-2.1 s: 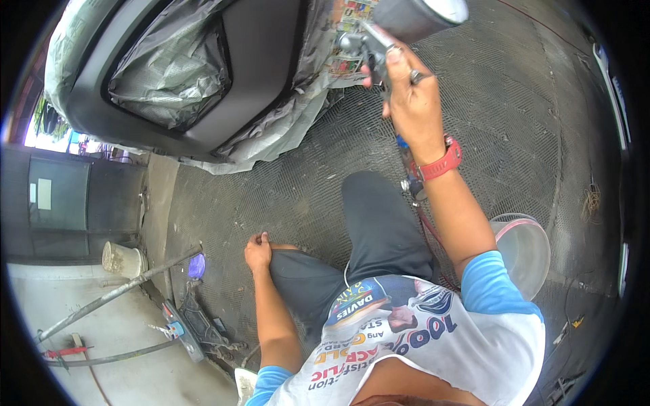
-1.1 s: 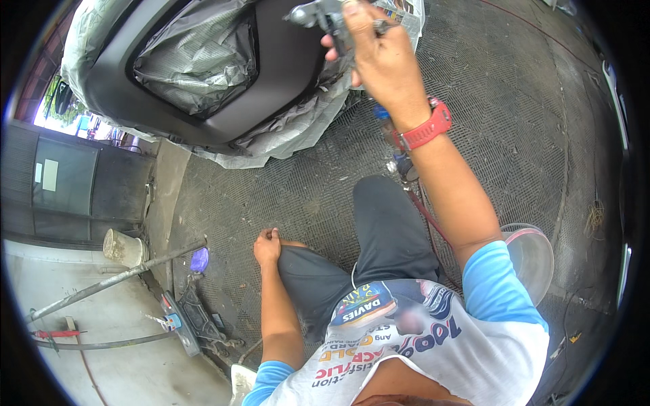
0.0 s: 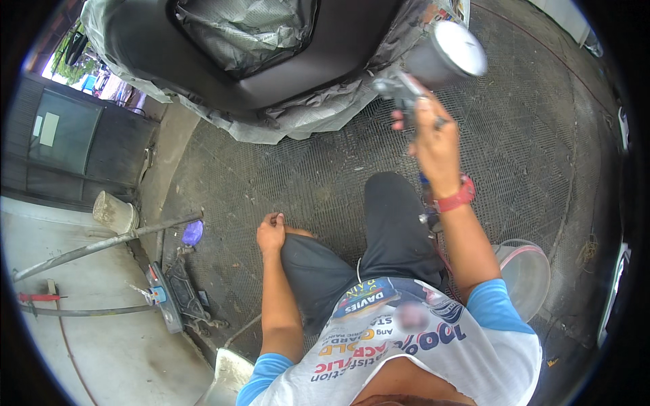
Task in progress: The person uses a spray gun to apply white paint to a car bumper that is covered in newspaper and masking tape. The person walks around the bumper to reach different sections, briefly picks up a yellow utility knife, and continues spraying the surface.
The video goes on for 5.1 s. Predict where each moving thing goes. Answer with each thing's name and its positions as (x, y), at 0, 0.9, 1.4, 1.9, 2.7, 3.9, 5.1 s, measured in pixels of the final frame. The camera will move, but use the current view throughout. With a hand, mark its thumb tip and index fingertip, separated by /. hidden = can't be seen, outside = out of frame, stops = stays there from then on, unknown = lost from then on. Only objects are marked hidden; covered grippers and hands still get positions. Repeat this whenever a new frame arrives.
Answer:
paint spray gun with white-lidded cup: (429, 71) (400, 127) (380, 132) (422, 104) (524, 20) hidden hidden
right hand: (420, 98)/(407, 83) (392, 165)/(382, 143) (378, 169)/(366, 145) (422, 126)/(411, 110) (520, 30)/(494, 18) unknown

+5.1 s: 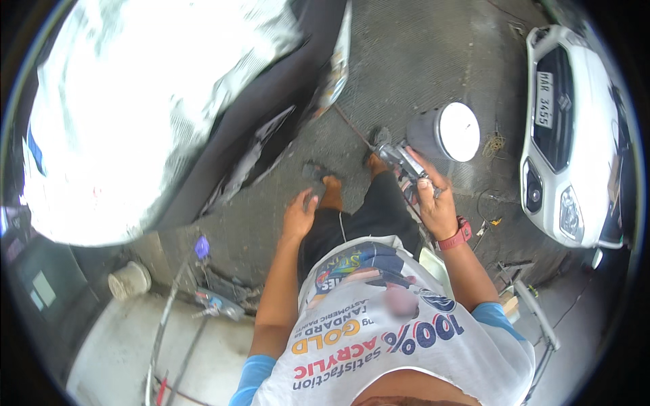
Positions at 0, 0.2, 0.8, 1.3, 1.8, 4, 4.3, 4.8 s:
paint spray gun with white-lidded cup: (429, 144) (481, 109) (579, 63) (534, 15) outside outside outside outside
left hand: (315, 200)/(309, 192) (326, 219)/(324, 219) (362, 126)/(352, 127) unknown
right hand: (417, 176)/(410, 151) (473, 143)/(458, 117) (582, 79)/(567, 59) (529, 20)/(521, 14) outside outside outside outside

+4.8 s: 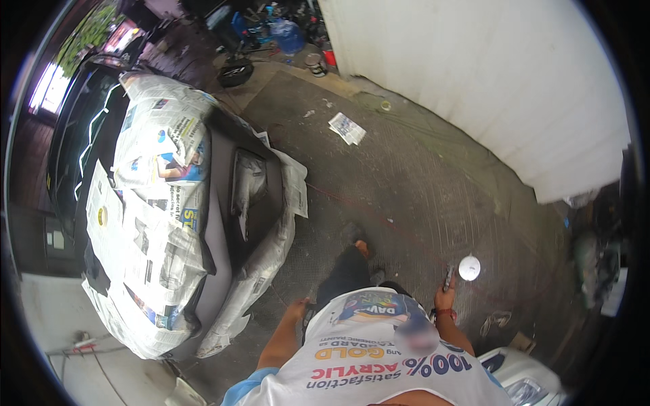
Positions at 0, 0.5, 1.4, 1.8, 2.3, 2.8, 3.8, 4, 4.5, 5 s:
paint spray gun with white-lidded cup: (462, 271) (483, 196) (413, 110) (396, 154) (348, 216) (307, 327) (256, 403) (256, 403) outside outside
left hand: (308, 298)/(305, 302) (332, 198)/(326, 202) (454, 269)/(454, 274) (424, 296)/(423, 300) (430, 332)/(432, 331) (405, 380)/(409, 376) outside outside outside outside
right hand: (442, 284)/(452, 271) (453, 202)/(458, 184) (429, 133)/(416, 123) (410, 176)/(392, 170) (367, 246)/(347, 245) (332, 327)/(316, 330) outside/(261, 404) outside/(261, 404) outside outside

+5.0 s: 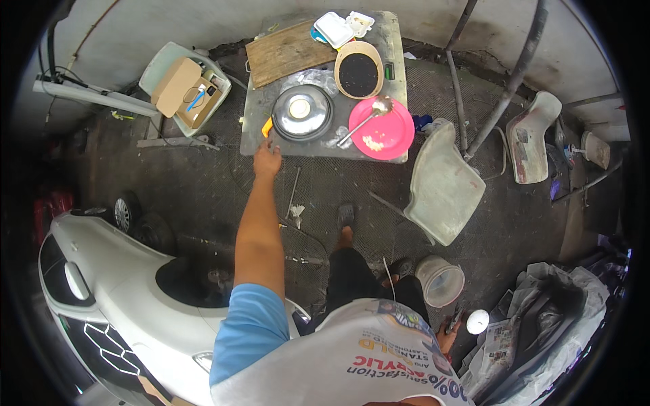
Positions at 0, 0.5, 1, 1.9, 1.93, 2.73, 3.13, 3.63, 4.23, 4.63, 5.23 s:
paint spray gun with white-lidded cup: (469, 322) (450, 321) (415, 333) (392, 398) (389, 400) outside outside outside outside outside outside
left hand: (277, 147)/(268, 140) (259, 136)/(256, 129) (320, 229)/(318, 227) (430, 311)/(429, 303) (433, 310)/(432, 302) (449, 398)/(451, 393) outside outside outside outside (502, 401)/(502, 398)
right hand: (447, 322)/(462, 311) (428, 321)/(437, 318) (400, 335)/(406, 331) (393, 393)/(393, 394) (392, 395)/(392, 396) outside outside outside outside outside outside

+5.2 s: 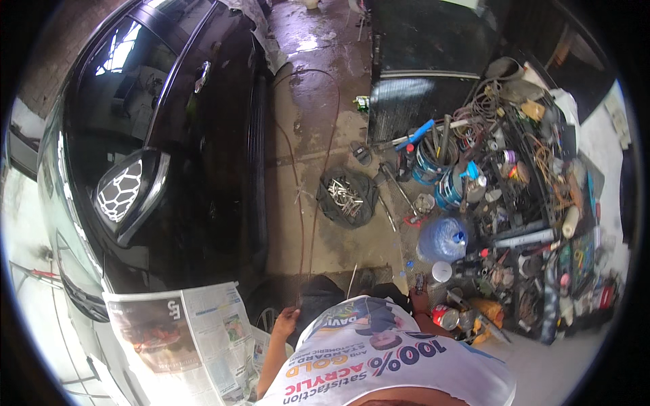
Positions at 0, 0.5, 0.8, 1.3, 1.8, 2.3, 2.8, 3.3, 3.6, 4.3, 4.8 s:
paint spray gun with white-lidded cup: (435, 275) (403, 186) (367, 137) (356, 88) (349, 61) (337, 54) (341, 33) (338, 6) (340, 2) (313, 35) (291, 45)
yellow utility knife: hidden hidden hidden hidden outside outside outside outside outside (324, 15) (351, 34)
left hand: (300, 309)/(296, 307) (266, 231)/(266, 234) (249, 144)/(248, 149) (256, 124)/(257, 128) (278, 40)/(278, 43) (317, 10)/(318, 11) outside outside outside (333, 24)/(334, 25) (353, 37)/(352, 39)
right hand: (413, 289)/(427, 276) (385, 205)/(394, 191) (352, 155)/(358, 142) (340, 98)/(348, 91) (335, 67)/(344, 62) (325, 55)/(332, 55) (333, 31)/(336, 34) (348, 18)/(349, 21) (348, 14)/(349, 16) (306, 32)/(309, 30) (296, 38)/(297, 42)

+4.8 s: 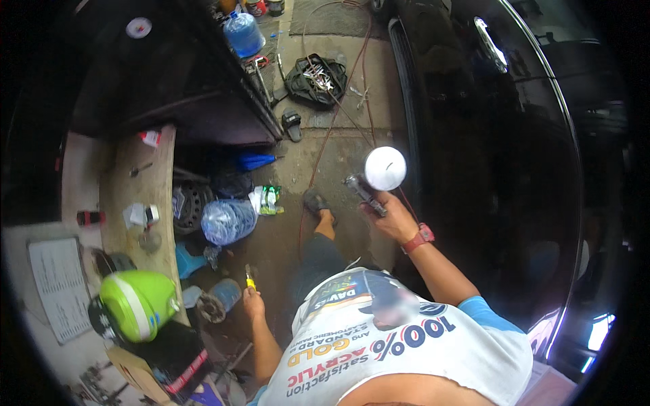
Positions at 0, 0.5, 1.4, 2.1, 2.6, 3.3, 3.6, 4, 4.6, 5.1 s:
paint spray gun with white-lidded cup: (377, 178) (413, 58) outside outside outside outside outside outside outside outside
yellow utility knife: (250, 281) (292, 81) (255, 42) outside outside outside outside outside outside outside
left hand: (250, 289)/(254, 290) (289, 95)/(287, 101) (253, 54)/(256, 62) outside outside outside outside outside outside outside
right hand: (364, 210)/(363, 197) (390, 74)/(393, 68) outside outside outside outside outside outside outside outside

